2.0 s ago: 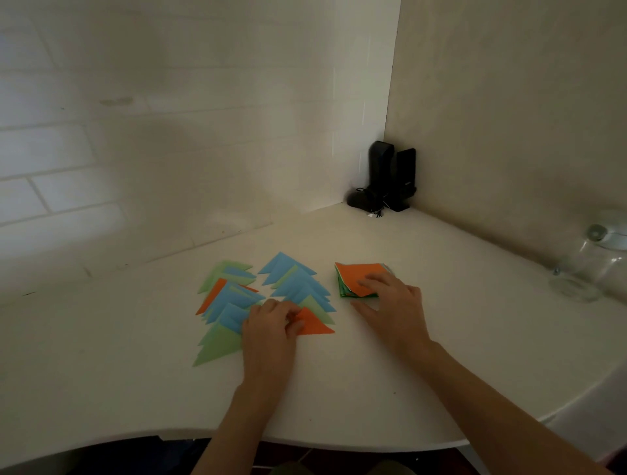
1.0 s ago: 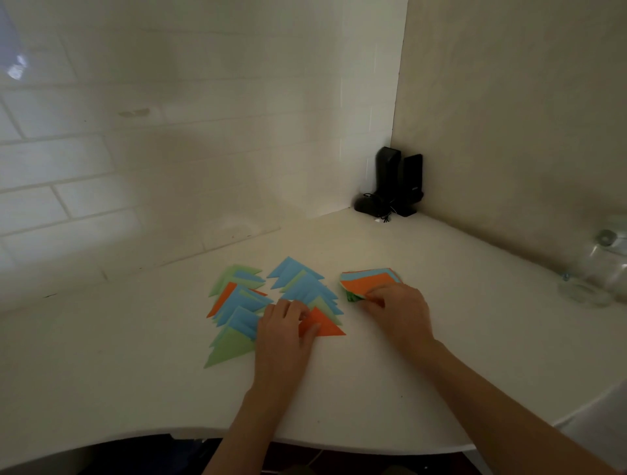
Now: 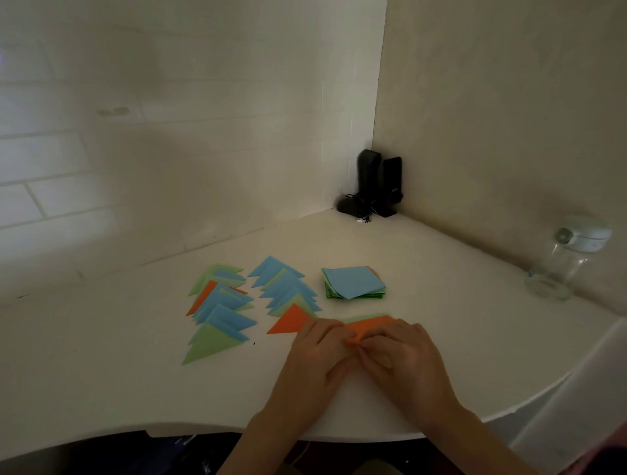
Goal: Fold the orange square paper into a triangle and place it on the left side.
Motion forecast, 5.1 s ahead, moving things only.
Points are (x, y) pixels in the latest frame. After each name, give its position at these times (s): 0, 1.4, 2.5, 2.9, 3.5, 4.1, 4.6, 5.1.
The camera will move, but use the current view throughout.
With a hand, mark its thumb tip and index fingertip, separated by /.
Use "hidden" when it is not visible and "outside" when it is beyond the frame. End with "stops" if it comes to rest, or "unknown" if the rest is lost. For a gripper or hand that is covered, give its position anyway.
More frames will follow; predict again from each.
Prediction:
orange paper sheet: (366, 328) (349, 331) (349, 332) (351, 335) (354, 338) (362, 342) (359, 340) (344, 341)
light green paper sheet: (361, 318) (352, 323) (352, 323) (352, 323) (351, 340) (356, 319) (351, 357) (351, 357)
left hand: (354, 353)/(357, 330) (333, 350)/(340, 343) (340, 343)/(329, 323) (324, 342)/(331, 338) (339, 349)/(342, 345) (338, 351)/(351, 335) (355, 352)/(352, 354) (336, 349)/(327, 353)
right hand: (356, 345)/(355, 346) (357, 346)/(355, 342) (349, 352)/(366, 348) (366, 356)/(364, 335) (366, 317)/(367, 315) (380, 336)/(379, 329) (369, 360)/(367, 339) (359, 349)/(364, 347)

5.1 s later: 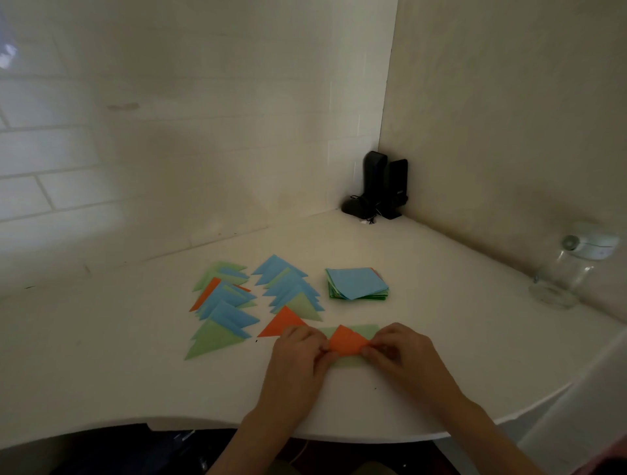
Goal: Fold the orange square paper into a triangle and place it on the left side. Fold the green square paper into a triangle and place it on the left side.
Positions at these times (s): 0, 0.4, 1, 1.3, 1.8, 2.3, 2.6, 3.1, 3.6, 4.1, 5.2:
orange paper sheet: (346, 342) (347, 337) (345, 343) (347, 342) (315, 330) (291, 325) (296, 315) (288, 315) stops
light green paper sheet: (351, 356) (351, 356) (351, 356) (351, 356) (357, 344) (359, 341) (365, 339) (365, 340) (364, 342) (358, 342) (347, 336)
left hand: (338, 349)/(328, 353) (343, 345)/(325, 352) (316, 351)/(319, 342) (341, 336)/(333, 320) (303, 333)/(304, 320) (282, 334)/(278, 318) (291, 326)/(289, 311) (357, 357)/(352, 357) (350, 355)/(351, 351) (332, 368)/(353, 345) (348, 346)/(327, 351)
right hand: (361, 350)/(366, 348) (347, 341)/(367, 340) (368, 347)/(370, 338) (367, 348)/(371, 337) (372, 352)/(371, 332) (357, 362)/(353, 350) (357, 362)/(358, 350) (364, 362)/(365, 364) (363, 365)/(366, 350) (362, 360)/(358, 358) (351, 353)/(363, 362)

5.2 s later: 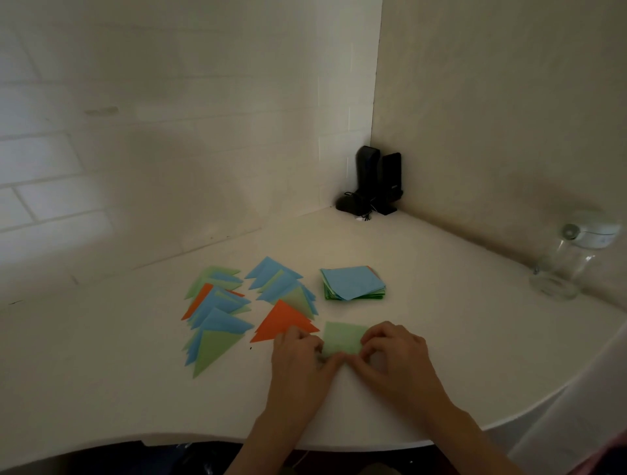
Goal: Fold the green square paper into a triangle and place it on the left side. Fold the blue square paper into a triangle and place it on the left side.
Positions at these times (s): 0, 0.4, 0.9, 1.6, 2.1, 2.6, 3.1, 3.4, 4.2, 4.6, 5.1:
light green paper sheet: (344, 339) (346, 344) (349, 352) (344, 351) (346, 347) (345, 351) (349, 351) (351, 350) (287, 335) stops
left hand: (345, 349)/(324, 355) (329, 354)/(321, 347) (314, 348)/(340, 355) (332, 367)/(339, 367) (336, 356)/(325, 353) (329, 347)/(313, 347) (335, 342)/(332, 330) (347, 341)/(342, 327) (277, 335)/(267, 330) (276, 334)/(266, 318) (273, 333)/(274, 306)
right hand: (348, 357)/(361, 365) (354, 362)/(359, 333) (374, 346)/(355, 340) (353, 369)/(349, 363) (358, 351)/(370, 364) (356, 355)/(373, 348) (365, 361)/(374, 355) (366, 362)/(376, 358) (323, 327)/(319, 320) (305, 308)/(299, 305) (301, 315)/(295, 302)

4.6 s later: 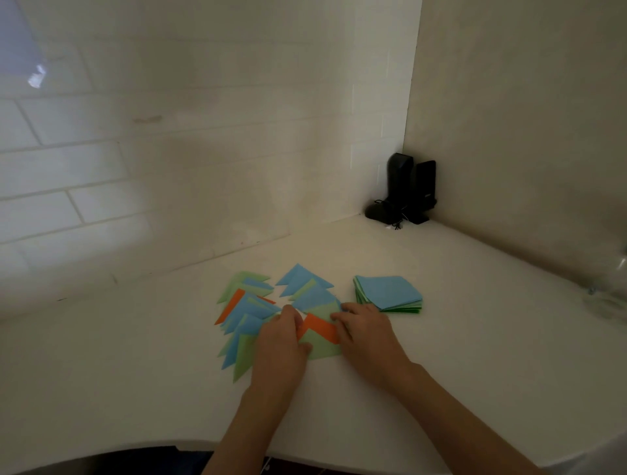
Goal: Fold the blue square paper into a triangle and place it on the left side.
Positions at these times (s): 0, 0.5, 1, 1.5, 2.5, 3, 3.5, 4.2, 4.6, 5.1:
orange paper sheet: (317, 326) (320, 324) (319, 324) (313, 318) (310, 314) stops
light green paper sheet: (319, 346) (321, 344) (322, 346) (313, 337) (305, 339) stops
blue paper sheet: (388, 291) (388, 291) (388, 291) (388, 291) (385, 287) (385, 288) (409, 308) (468, 307) (483, 309) (414, 333)
light green paper sheet: hidden hidden hidden hidden hidden hidden (389, 286) (448, 282) (479, 288) (479, 288)
stack of colored paper squares: (388, 298) (388, 298) (388, 298) (388, 298) (388, 298) (388, 298) (388, 298) (448, 289) (480, 295) (480, 295)
left hand: (309, 344)/(300, 327) (305, 343)/(307, 315) (308, 342)/(310, 317) (300, 345)/(303, 318) (378, 351)/(389, 341) (372, 352)/(382, 342) (366, 301)/(366, 289) (432, 296)/(422, 279) (445, 313)/(455, 296) (393, 361)/(403, 339)
right hand: (338, 319)/(331, 315) (334, 326)/(327, 312) (331, 324)/(332, 322) (315, 296)/(311, 316) (377, 307)/(382, 284) (379, 314)/(382, 314) (402, 322)/(407, 321) (450, 318)/(449, 296) (476, 329)/(475, 332) (408, 361)/(412, 359)

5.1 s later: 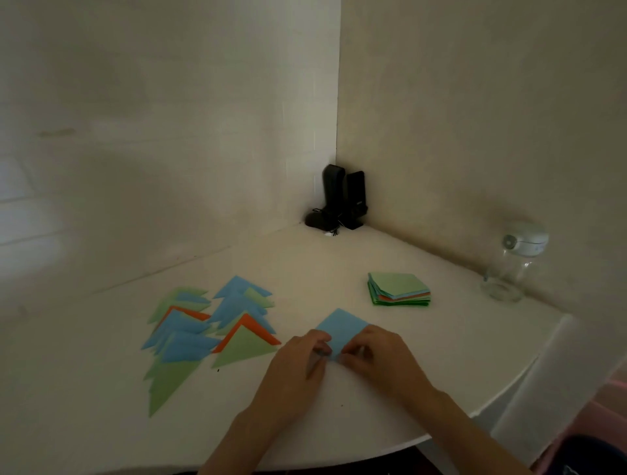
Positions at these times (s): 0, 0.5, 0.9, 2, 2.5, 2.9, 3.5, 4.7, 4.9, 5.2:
blue paper sheet: (341, 330) (342, 326) (340, 329) (333, 338) (334, 337) (336, 339) (340, 343) (328, 340) (326, 337) (327, 329)
left hand: (323, 358)/(332, 336) (333, 351)/(331, 335) (316, 353)/(326, 338) (327, 352)/(316, 352) (331, 348)/(310, 353) (320, 349)/(313, 345) (314, 343)/(320, 346) (313, 355)/(317, 342) (308, 348)/(306, 350) (321, 338)/(305, 349)
right hand: (338, 356)/(342, 354) (334, 351)/(344, 346) (334, 350)/(341, 347) (347, 353)/(348, 355) (337, 354)/(349, 359) (345, 355)/(349, 342) (337, 362)/(342, 327) (344, 347)/(342, 347) (343, 341)/(346, 342) (328, 337)/(346, 337)

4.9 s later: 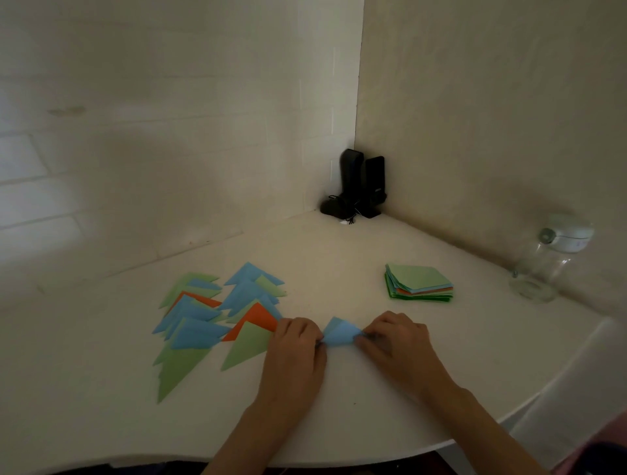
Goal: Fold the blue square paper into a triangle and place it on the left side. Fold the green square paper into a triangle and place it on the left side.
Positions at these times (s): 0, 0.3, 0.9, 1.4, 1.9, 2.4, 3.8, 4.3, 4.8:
blue paper sheet: (340, 332) (341, 324) (337, 332) (343, 331) (346, 315) (317, 263) (309, 264) stops
light green paper sheet: (418, 277) (418, 277) (418, 277) (418, 277) (418, 277) (416, 276) (359, 321) (356, 319) (353, 323)
left hand: (320, 342)/(318, 343) (334, 332)/(317, 342) (314, 342)/(313, 339) (338, 329)/(326, 315) (324, 311)/(327, 307) (299, 260)/(299, 258) (337, 344)/(340, 333) (352, 336)/(338, 338) (337, 336)/(337, 329)
right hand: (358, 336)/(360, 336) (342, 331)/(360, 331) (360, 333)/(360, 319) (364, 333)/(363, 323) (374, 314)/(374, 308) (396, 285)/(398, 282) (343, 344)/(349, 343) (354, 337)/(359, 340) (353, 341)/(351, 325)

